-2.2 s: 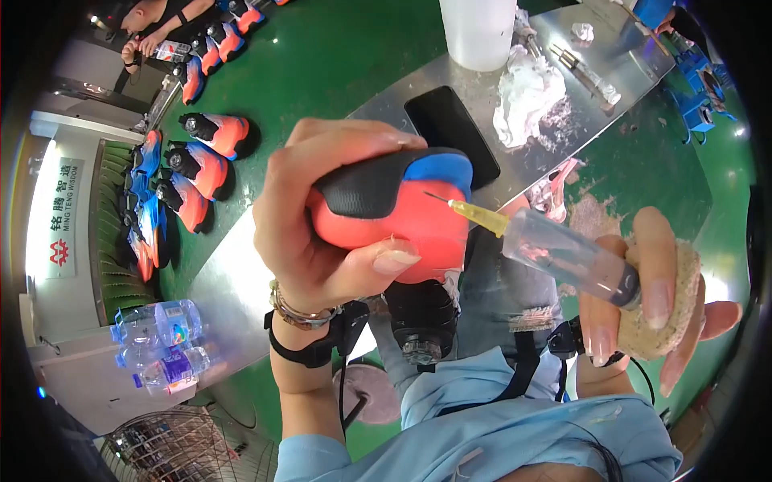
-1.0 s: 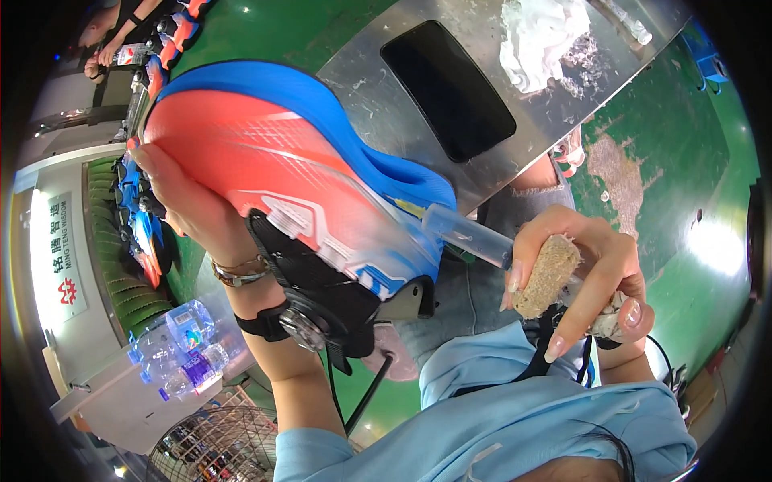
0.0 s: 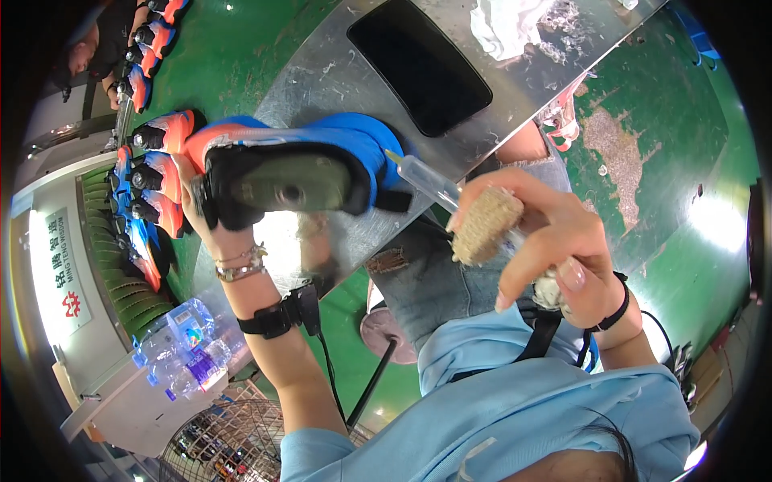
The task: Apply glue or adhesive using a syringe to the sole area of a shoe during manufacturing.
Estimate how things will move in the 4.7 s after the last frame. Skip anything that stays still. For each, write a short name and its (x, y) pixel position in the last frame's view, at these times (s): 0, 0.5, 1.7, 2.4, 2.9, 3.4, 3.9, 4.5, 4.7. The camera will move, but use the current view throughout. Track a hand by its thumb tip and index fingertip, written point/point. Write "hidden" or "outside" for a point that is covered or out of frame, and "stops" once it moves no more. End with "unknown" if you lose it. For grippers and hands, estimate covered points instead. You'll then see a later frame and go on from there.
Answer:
glue syringe with yellow needle: (432, 184) (420, 184) (623, 216) (590, 218) (663, 181) (638, 52) (593, 57) (646, 93) (628, 60)
beige sponge block: (486, 225) (475, 209) (681, 317) (616, 339) (675, 282) (662, 111) (630, 107) (654, 139) (637, 104)
coral and blue sneaker: (289, 169) (338, 216) (398, 178) (372, 111) (290, 74) (173, 109) stops
coral and blue sneaker: hidden hidden hidden hidden hidden hidden outside (293, 11) (303, 148)
left hand: (181, 164)/(201, 143) (307, 315)/(314, 294) (482, 198)/(492, 119) (456, 99)/(475, 82) (301, 64)/(335, 52) (209, 71)/(230, 63) outside (233, 20)/(255, 14) (205, 160)/(220, 135)
right hand: (574, 270)/(503, 300) (574, 217)/(504, 280) (726, 348)/(720, 348) (655, 434)/(585, 397) (674, 398)/(627, 365) (710, 193)/(645, 175) (666, 161)/(634, 150) (667, 213)/(642, 214) (634, 158)/(615, 159)

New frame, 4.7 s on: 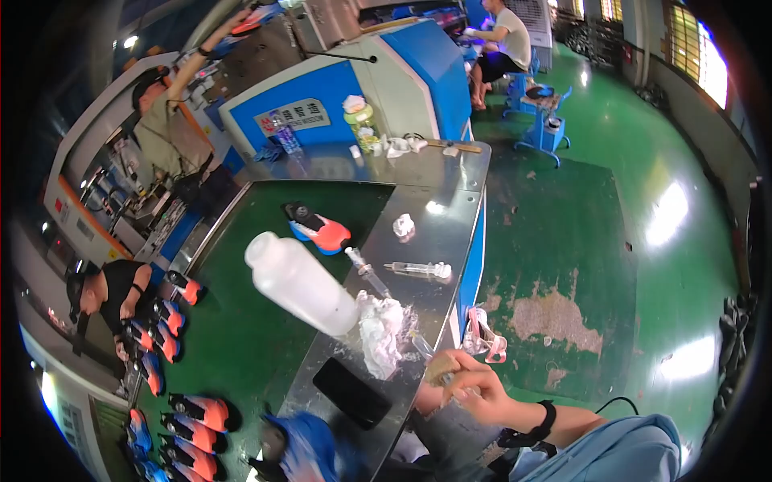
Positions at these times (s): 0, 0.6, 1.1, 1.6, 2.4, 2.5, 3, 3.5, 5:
glue syringe with yellow needle: (426, 351) (407, 413) (384, 477) (388, 461) (384, 449) (376, 454) (382, 463) (395, 458) (388, 420)
beige sponge block: (442, 368) (423, 397) (445, 479) (435, 460) (431, 444) (419, 448) (415, 459) (425, 456) (425, 429)
coral and blue sneaker: (302, 451) outside outside outside (309, 477) (305, 474) (310, 475) (313, 474) outside
left hand: (247, 455)/(249, 442) outside outside/(275, 465) outside/(273, 457) outside/(248, 445) (257, 481)/(235, 445) (208, 447)/(198, 427) (211, 442)/(206, 426) (206, 468)/(186, 439)
right hand: (452, 395)/(444, 402) (463, 413)/(435, 424) (486, 471)/outside (454, 446)/(449, 478) (464, 418)/(460, 471) (458, 413)/(448, 472) (445, 434)/(443, 479) (454, 435)/(451, 474) (458, 421)/(432, 443)

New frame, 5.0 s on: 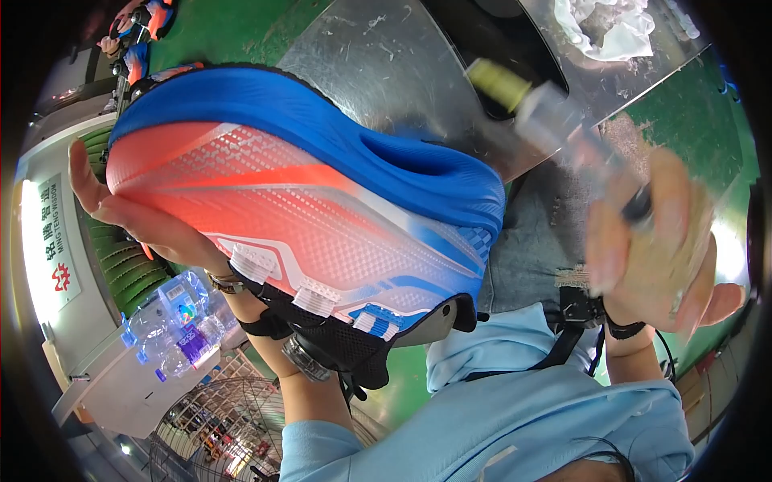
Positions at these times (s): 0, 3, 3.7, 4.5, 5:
glue syringe with yellow needle: (581, 151) (556, 267) (542, 227) (496, 208) (541, 291)
beige sponge block: (661, 247) (643, 306) (615, 285) (557, 250) (604, 340)
coral and blue sneaker: (314, 211) (316, 228) (334, 205) (375, 213) (396, 223)
left hand: (86, 217)/(82, 144) (137, 216)/(119, 175) (246, 192)/(202, 155) (352, 323)/(348, 284) (431, 334)/(453, 262)
right hand: (733, 321)/(684, 320) (720, 324)/(642, 364) (708, 322)/(613, 357) (655, 277)/(559, 323) (703, 355)/(596, 423)

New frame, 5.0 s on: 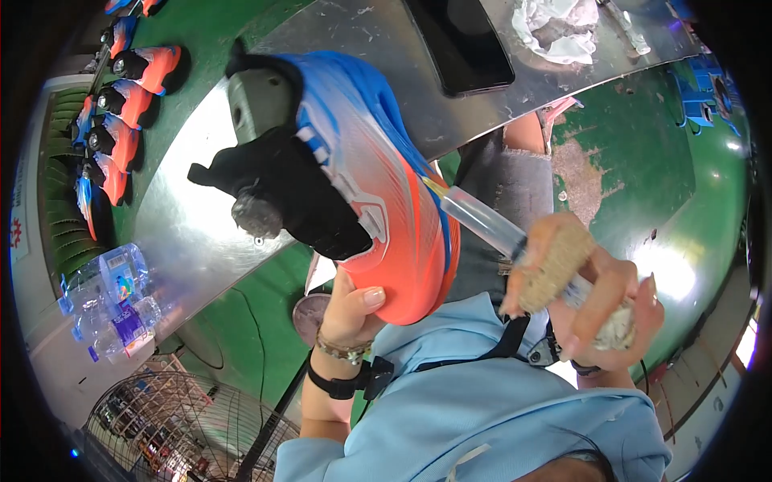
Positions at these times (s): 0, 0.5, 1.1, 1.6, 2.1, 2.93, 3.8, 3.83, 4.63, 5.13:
glue syringe with yellow needle: (485, 223) (586, 245) (587, 221) (564, 225) (625, 61) (504, 35) (572, 33) (579, 35) (646, 76) (644, 78)
beige sponge block: (555, 268) (643, 321) (621, 329) (584, 333) (635, 92) (508, 96) (573, 94) (581, 90) (653, 109) (654, 116)
coral and blue sneaker: (344, 187) (385, 151) (402, 108) (392, 60) (327, 196) (286, 211) (300, 215) (299, 215) (380, 114) (159, 59)
left hand: (374, 297)/(395, 234) (444, 216)/(471, 147) (476, 125)/(488, 70) (460, 59)/(483, 65) (320, 308)/(326, 274) (131, 215)/(160, 178) (130, 191)/(142, 171) (131, 191)/(142, 171) (346, 234)/(368, 202) (217, 10)/(229, 9)
right hand: (664, 267)/(568, 360) (704, 348)/(626, 403) (637, 425)/(582, 407) (601, 416)/(552, 386) (650, 149)/(610, 109) (496, 249)/(464, 128) (528, 220)/(519, 130) (543, 210)/(532, 125) (671, 168)/(634, 116) (664, 158)/(637, 135)

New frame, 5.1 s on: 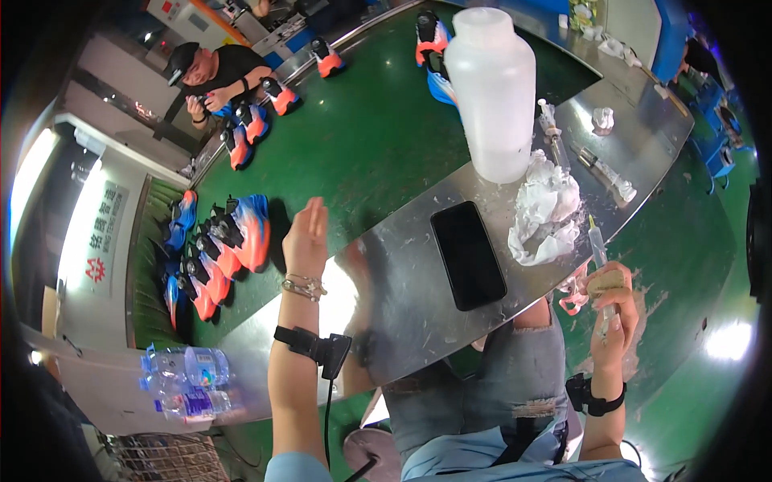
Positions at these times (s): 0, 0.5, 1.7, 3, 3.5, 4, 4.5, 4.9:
glue syringe with yellow needle: (598, 249) (594, 247) (561, 272) (460, 348) (455, 367) (474, 371) (453, 335) (446, 335)
beige sponge block: (608, 281) (604, 279) (575, 305) (523, 382) (506, 387) (515, 389) (477, 359) (473, 357)
coral and blue sneaker: (442, 82) hidden (344, 377) (360, 326) (349, 323) (340, 323) (359, 303) (372, 342)
left hand: (300, 210)/(308, 207) (461, 134)/(470, 127) (285, 386)/(269, 360) (300, 324)/(284, 233) (244, 278)/(268, 217) (247, 253)/(261, 230) (276, 286)/(285, 275) (317, 392)/(327, 386)
right hand: (611, 319)/(596, 301) (621, 313)/(595, 298) (605, 346)/(563, 338) (601, 374)/(526, 428) (591, 357)/(519, 421) (591, 370)/(527, 423) (547, 361)/(494, 406) (538, 352)/(493, 400)

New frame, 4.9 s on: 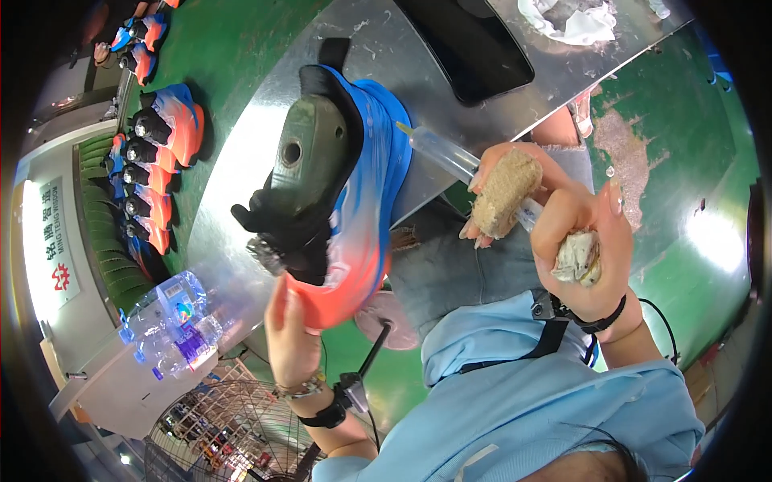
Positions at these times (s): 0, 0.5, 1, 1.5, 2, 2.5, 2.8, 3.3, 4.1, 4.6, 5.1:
glue syringe with yellow needle: (446, 155) (478, 219) (613, 243) (627, 218) (598, 208) (678, 172) (688, 103) (630, 42) (642, 67) (673, 61) (634, 29)
beige sponge block: (505, 193) (542, 256) (668, 335) (664, 325) (622, 321) (686, 280) (701, 160) (640, 81) (661, 114) (690, 117) (644, 59)
coral and blue sneaker: (332, 199) (380, 201) (402, 168) (402, 139) (386, 77) (275, 65) (162, 98) (182, 90) stops
coral and blue sneaker: hidden hidden hidden hidden hidden hidden hidden hidden hidden outside (309, 265)
left hand: (282, 293)/(294, 278) (410, 311)/(418, 256) (478, 237)/(495, 147) (491, 145)/(499, 78) (464, 61)/(489, 57) (275, 64)/(316, 51) (171, 115)/(185, 107) outside outside (235, 27)/(254, 17) (272, 332)/(274, 316)
right hand: (630, 184)/(547, 271) (669, 240)/(577, 337) unknown

